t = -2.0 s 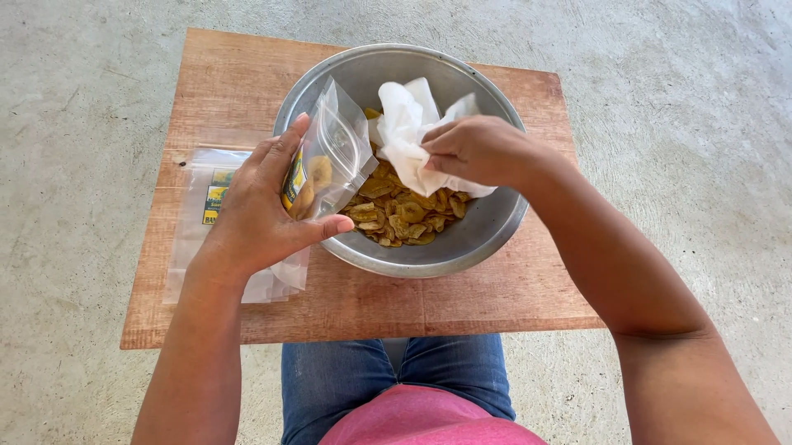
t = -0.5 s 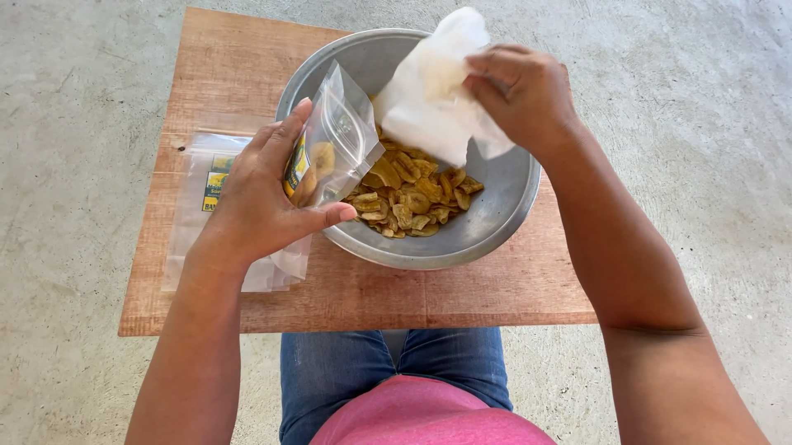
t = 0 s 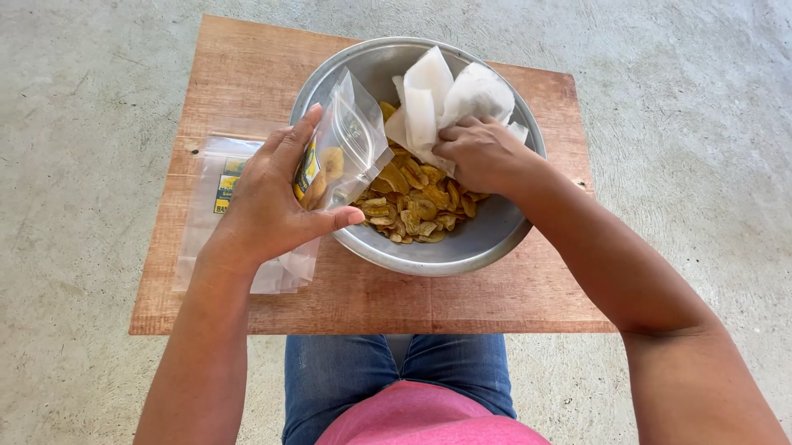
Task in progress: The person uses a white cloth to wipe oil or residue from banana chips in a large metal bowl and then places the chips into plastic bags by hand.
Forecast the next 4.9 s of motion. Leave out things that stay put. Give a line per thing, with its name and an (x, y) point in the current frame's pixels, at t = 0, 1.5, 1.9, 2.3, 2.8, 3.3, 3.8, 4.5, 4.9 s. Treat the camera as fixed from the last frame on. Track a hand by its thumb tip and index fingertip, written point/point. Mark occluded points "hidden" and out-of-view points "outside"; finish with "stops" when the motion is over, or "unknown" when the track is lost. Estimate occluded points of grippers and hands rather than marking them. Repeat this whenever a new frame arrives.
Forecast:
white cloth: (452, 104) (418, 120) (443, 90) (431, 136) (433, 126) (472, 117) (474, 124) (488, 141) (488, 141)
clear labeled zip bag with banana chips: (340, 148) (342, 146) (330, 146) (329, 140) (328, 143) (332, 138) (338, 138) (364, 145) (370, 155)
left hand: (366, 231)/(317, 105) (369, 228)/(320, 105) (359, 219)/(312, 106) (359, 214)/(312, 104) (359, 217)/(311, 106) (361, 212)/(312, 99) (364, 214)/(315, 97) (371, 219)/(328, 93) (378, 230)/(332, 93)
right hand: (459, 168)/(434, 149) (392, 175)/(378, 172) (446, 113)/(434, 104) (396, 186)/(380, 182) (427, 151)/(413, 141) (464, 133)/(458, 109) (456, 179)/(435, 156) (412, 173)/(420, 156) (469, 119)/(463, 116)

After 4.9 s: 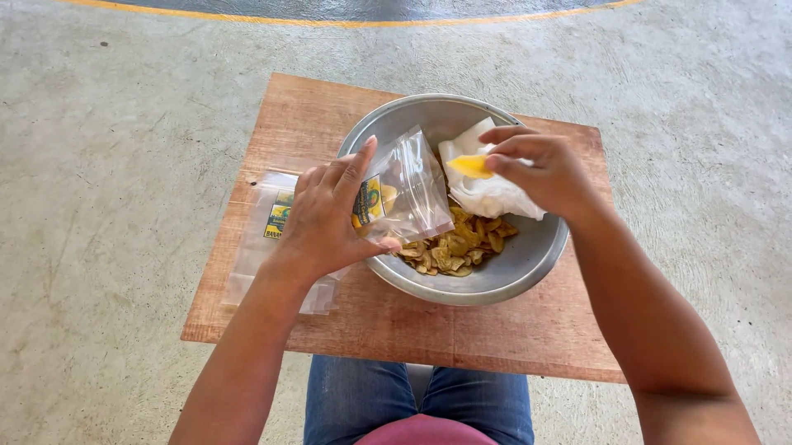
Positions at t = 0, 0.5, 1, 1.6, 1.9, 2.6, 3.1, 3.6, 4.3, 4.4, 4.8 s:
white cloth: (488, 180) (488, 180) (488, 180) (488, 180) (488, 180) (506, 154) (460, 178) (427, 189) (461, 151) (443, 146) (415, 184)
clear labeled zip bag with banana chips: (398, 192) (400, 193) (399, 178) (327, 161) (312, 164) (370, 176) stops
yellow banana chip: (470, 166) (454, 158) (395, 186) (332, 155) (298, 146) hidden hidden hidden hidden hidden hidden
left hand: (402, 259)/(370, 138) (400, 272)/(388, 135) (401, 262)/(382, 116) (344, 217)/(348, 113) (322, 208)/(356, 126) (385, 254)/(358, 132) (382, 248)/(349, 130) (382, 247)/(352, 131) stops
right hand: (489, 164)/(484, 161) (470, 164)/(477, 147) (465, 172)/(456, 136) (488, 168)/(480, 143) (489, 176)/(479, 152) (453, 198)/(446, 182) (455, 210)/(452, 189) (419, 245)/(411, 221) (457, 178)/(452, 171) (435, 185)/(432, 178) (406, 249)/(386, 216)

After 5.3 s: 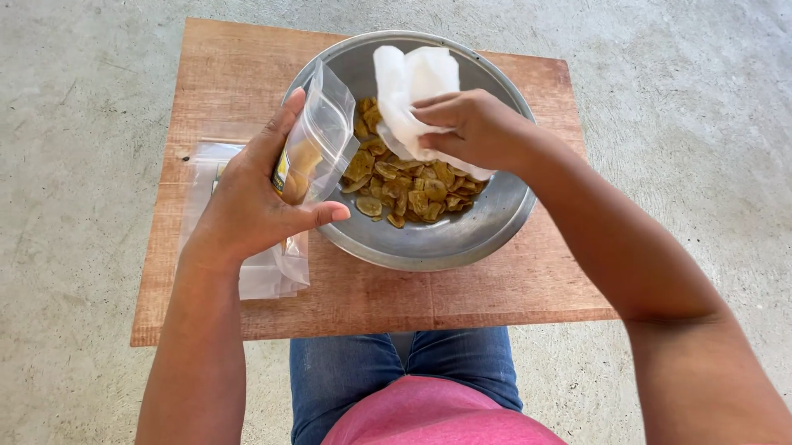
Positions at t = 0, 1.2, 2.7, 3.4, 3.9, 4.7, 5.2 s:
white cloth: (418, 99) (432, 112) (441, 90) (462, 91) stops
clear labeled zip bag with banana chips: (313, 138) (318, 144) (322, 140) (329, 149) (346, 159) (374, 157) (353, 153)
round banana chip: hidden hidden hidden (474, 206) (449, 159) (390, 142) (351, 150)
left hand: (346, 221)/(296, 91) (351, 222)/(299, 94) (352, 222)/(304, 91) (353, 230)/(306, 98) (358, 238)/(325, 102) (375, 212)/(355, 85) (382, 233)/(310, 59)
right hand: (419, 149)/(404, 134) (424, 153)/(419, 135) (440, 150)/(421, 109) (473, 208)/(468, 203) (471, 162)/(461, 172) (418, 150)/(411, 149) (382, 102)/(372, 96)

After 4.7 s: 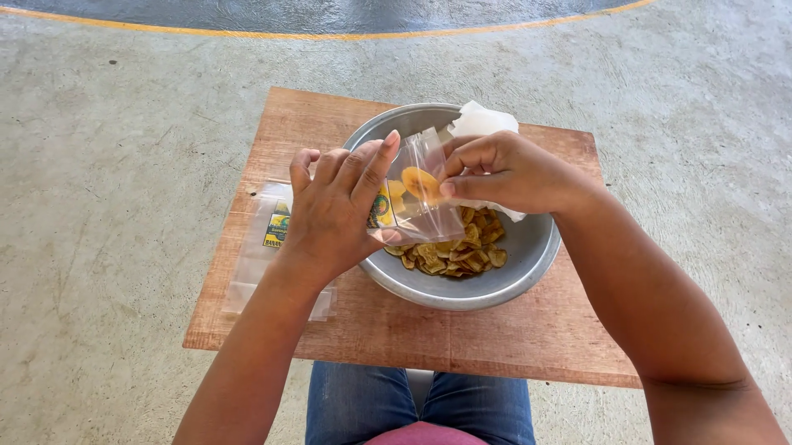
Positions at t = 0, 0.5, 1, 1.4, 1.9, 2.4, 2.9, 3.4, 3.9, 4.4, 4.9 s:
white cloth: (483, 138) (483, 138) (483, 138) (483, 138) (483, 138) (483, 138) (483, 138) (483, 138) (483, 138) (477, 166) (454, 214)
clear labeled zip bag with banana chips: (406, 195) (389, 191) (358, 210) (344, 187) (339, 172) (435, 181) (433, 197) (428, 200) (398, 180) (394, 190) (395, 186)
round banana chip: (421, 184) (387, 188) (365, 208) (356, 181) (338, 163) hidden hidden hidden hidden hidden hidden
left hand: (403, 244)/(394, 138) (407, 262)/(362, 117) (357, 252)/(380, 144) (339, 222)/(393, 154) (358, 212)/(380, 125) (435, 230)/(443, 106) (407, 269)/(409, 139) (400, 271)/(386, 161) (358, 250)/(342, 155) (367, 259)/(345, 174) (371, 262)/(343, 175)
right hand: (444, 192)/(438, 192) (416, 152)/(409, 147) (409, 130)/(403, 129) (434, 74)/(418, 78) (447, 149)/(431, 120) (476, 165)/(465, 148) (479, 220)/(471, 162) (471, 229)/(463, 163) (481, 179)/(473, 134) (479, 208)/(467, 190) (451, 265)/(442, 231)

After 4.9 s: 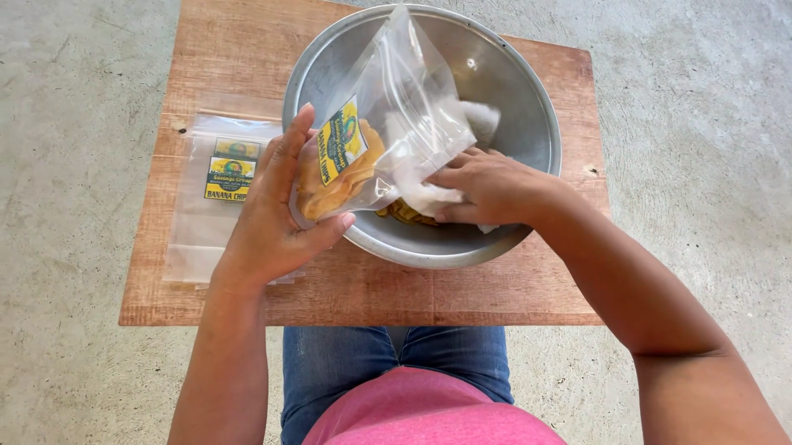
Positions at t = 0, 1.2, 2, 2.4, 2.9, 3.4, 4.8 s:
white cloth: (439, 158) (420, 117) (485, 106) (463, 145) (479, 110) (494, 103) (534, 122)
left hand: (347, 221)/(305, 111) (349, 222)/(303, 115) (348, 219)/(299, 110) (350, 218)/(303, 109) (349, 215)/(302, 108) (346, 215)/(302, 106) (329, 205)/(284, 97)
right hand: (436, 217)/(424, 178) (358, 176)/(344, 157) (445, 128)/(437, 105) (436, 198)/(422, 171) (450, 129)/(449, 105) (451, 103)/(451, 92) (430, 161)/(423, 148)

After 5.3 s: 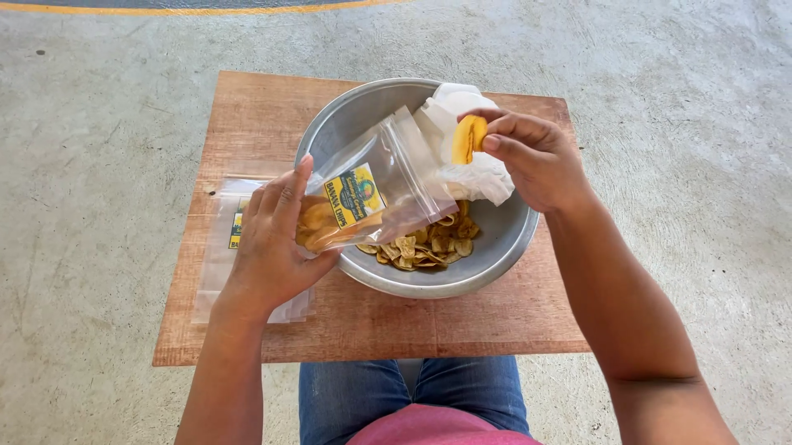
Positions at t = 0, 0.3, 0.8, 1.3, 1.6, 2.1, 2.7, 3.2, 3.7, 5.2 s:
white cloth: (460, 142) (460, 142) (460, 142) (460, 142) (460, 142) (460, 142) (460, 142) (460, 142) (460, 142) (413, 134)
clear labeled zip bag with banana chips: (371, 185) (375, 185) (381, 179) (352, 150) (351, 157) (364, 165) (352, 190) (235, 162) (268, 161) (338, 186)
oval banana chip: (468, 138) (468, 128) (424, 151) (369, 124) (366, 128) (375, 145) (370, 174) (257, 153) (285, 152) hidden
left hand: (340, 255)/(305, 160) (352, 250)/(302, 160) (351, 227)/(304, 149) (373, 222)/(282, 131) (372, 226)/(299, 142) (376, 254)/(325, 152) (325, 266)/(362, 190) (186, 239)/(311, 139) (238, 196)/(327, 142) (346, 254)/(311, 173)
right hand: (484, 149)/(477, 150) (493, 130)/(488, 133) (447, 153)/(441, 152) (401, 137)/(385, 118) (402, 135)/(379, 111) (404, 126)/(390, 108) (398, 146)/(380, 126) (449, 125)/(434, 107) (437, 194)/(420, 176) (440, 158)/(431, 128)

